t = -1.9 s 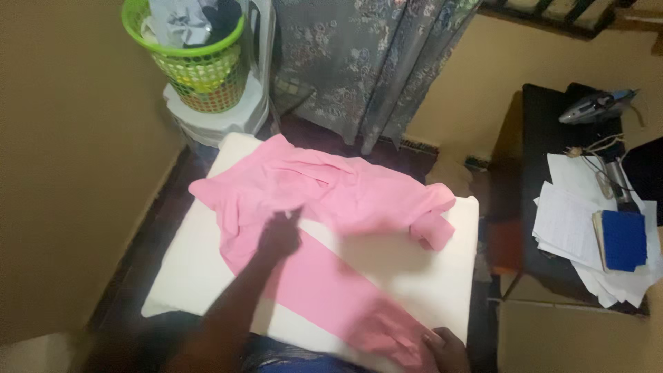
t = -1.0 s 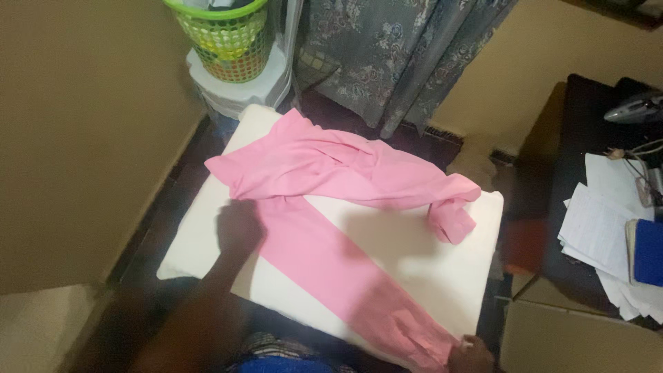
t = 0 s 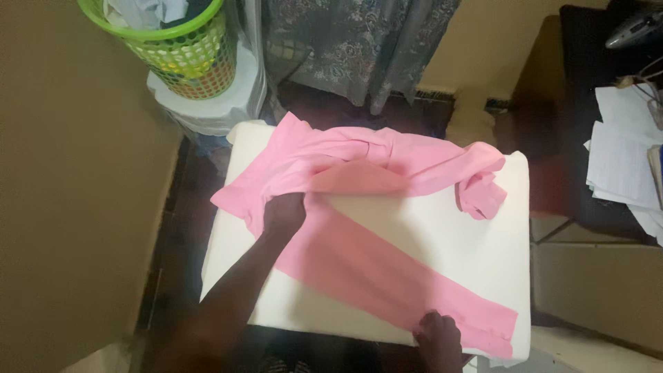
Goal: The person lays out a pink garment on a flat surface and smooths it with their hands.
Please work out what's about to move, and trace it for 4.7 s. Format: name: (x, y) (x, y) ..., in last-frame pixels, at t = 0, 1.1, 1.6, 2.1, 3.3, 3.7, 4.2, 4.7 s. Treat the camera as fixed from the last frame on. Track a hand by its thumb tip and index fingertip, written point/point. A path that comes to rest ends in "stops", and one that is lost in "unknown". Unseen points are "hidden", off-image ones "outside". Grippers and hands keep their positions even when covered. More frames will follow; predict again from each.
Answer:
pink long-sleeved shirt: (307, 182) (321, 201) (317, 198) (304, 185) (303, 207) (309, 199) stops
left hand: (300, 199)/(301, 196) (341, 247)/(340, 217) (309, 231)/(323, 216) (297, 179)/(265, 150) (297, 265)/(297, 254) (302, 243)/(313, 221) (301, 268)/(301, 233) (292, 250)/(297, 231)
right hand: (418, 332)/(425, 323) (362, 309)/(376, 272) (368, 272)/(381, 260) (311, 259)/(329, 230) (301, 272)/(330, 231) (296, 276)/(335, 229) (298, 239)/(317, 209) (290, 267)/(311, 236)

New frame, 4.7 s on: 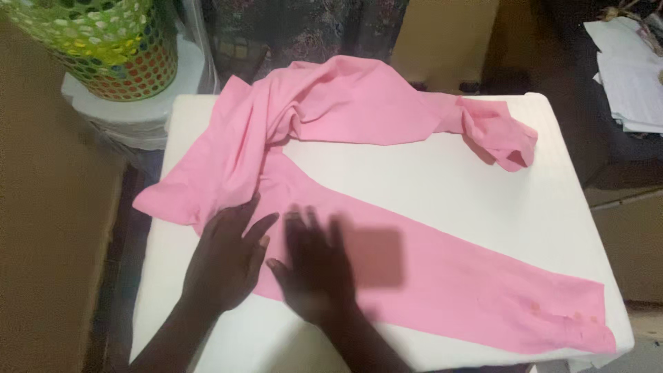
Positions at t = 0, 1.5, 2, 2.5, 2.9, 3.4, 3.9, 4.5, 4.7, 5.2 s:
pink long-sleeved shirt: (273, 157) (272, 161) (272, 161) (272, 147) (273, 158) (273, 158) (271, 162) (257, 147) (257, 155) (259, 156)
left hand: (269, 237)/(272, 210) (346, 244)/(342, 200) (379, 264)/(388, 233) (295, 191)/(287, 155) (408, 266)/(395, 215) (410, 261)/(395, 210) (373, 210)/(362, 201) (287, 186)/(261, 175) (353, 246)/(340, 214) (360, 262)/(337, 213)
right hand: (271, 265)/(294, 216) (433, 267)/(475, 231) (434, 267)/(480, 230) (428, 266)/(475, 229) (427, 265)/(472, 228) (521, 266)/(543, 243) (560, 299)/(577, 300) (472, 249)/(482, 246) (459, 262)/(472, 254) (463, 251)/(460, 241)

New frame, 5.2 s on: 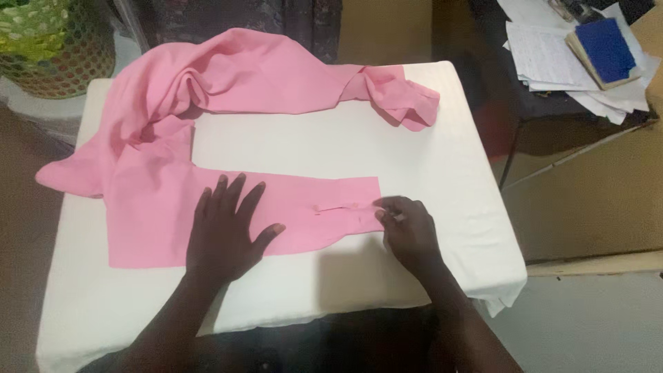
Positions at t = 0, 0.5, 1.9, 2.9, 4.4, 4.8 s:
left hand: (281, 227)/(258, 183) (282, 229)/(259, 184) (286, 233)/(262, 186) (252, 204)/(237, 183) (203, 212)/(183, 170) (279, 229)/(260, 191)
right hand: (384, 214)/(383, 206) (380, 216)/(380, 214) (325, 219)/(340, 180) (354, 213)/(363, 180) stops

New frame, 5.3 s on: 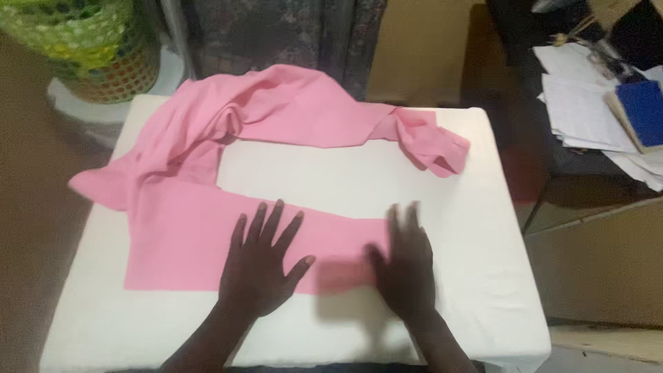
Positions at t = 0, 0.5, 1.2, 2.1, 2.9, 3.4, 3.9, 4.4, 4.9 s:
pink long-sleeved shirt: (207, 155) (201, 155) (205, 158) (205, 158) (205, 158) (208, 155) (221, 162) (212, 171) (210, 169)
left hand: (311, 257)/(298, 210) (305, 254)/(292, 209) (309, 259)/(294, 212) (243, 238)/(227, 197) (221, 242)/(193, 200) (223, 244)/(194, 199) (231, 304)/(207, 295) (246, 291)/(234, 305) (346, 257)/(337, 256)
right hand: (369, 245)/(396, 210) (391, 262)/(401, 266) (345, 254)/(366, 212) (350, 250)/(369, 211) (355, 259)/(369, 216) (393, 248)/(413, 252) (419, 272)/(436, 274) (494, 276)/(506, 290) (422, 293)/(443, 268)

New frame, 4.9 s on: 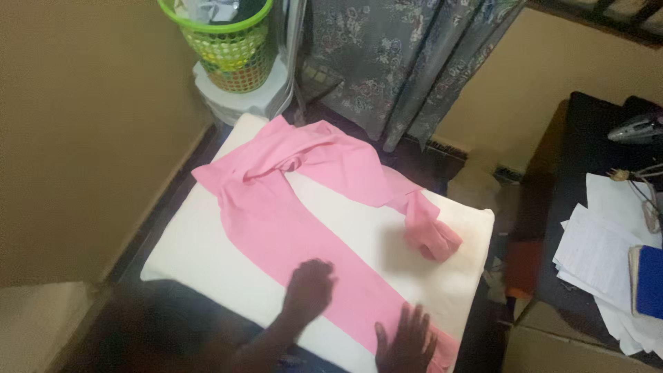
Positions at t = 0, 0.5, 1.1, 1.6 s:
left hand: (334, 278)/(329, 273) (305, 246)/(309, 206) (267, 255)/(272, 229) (268, 274)/(263, 256)
right hand: (380, 325)/(405, 316) (373, 317)/(400, 299) (371, 330)/(398, 307) (383, 308)/(396, 303)

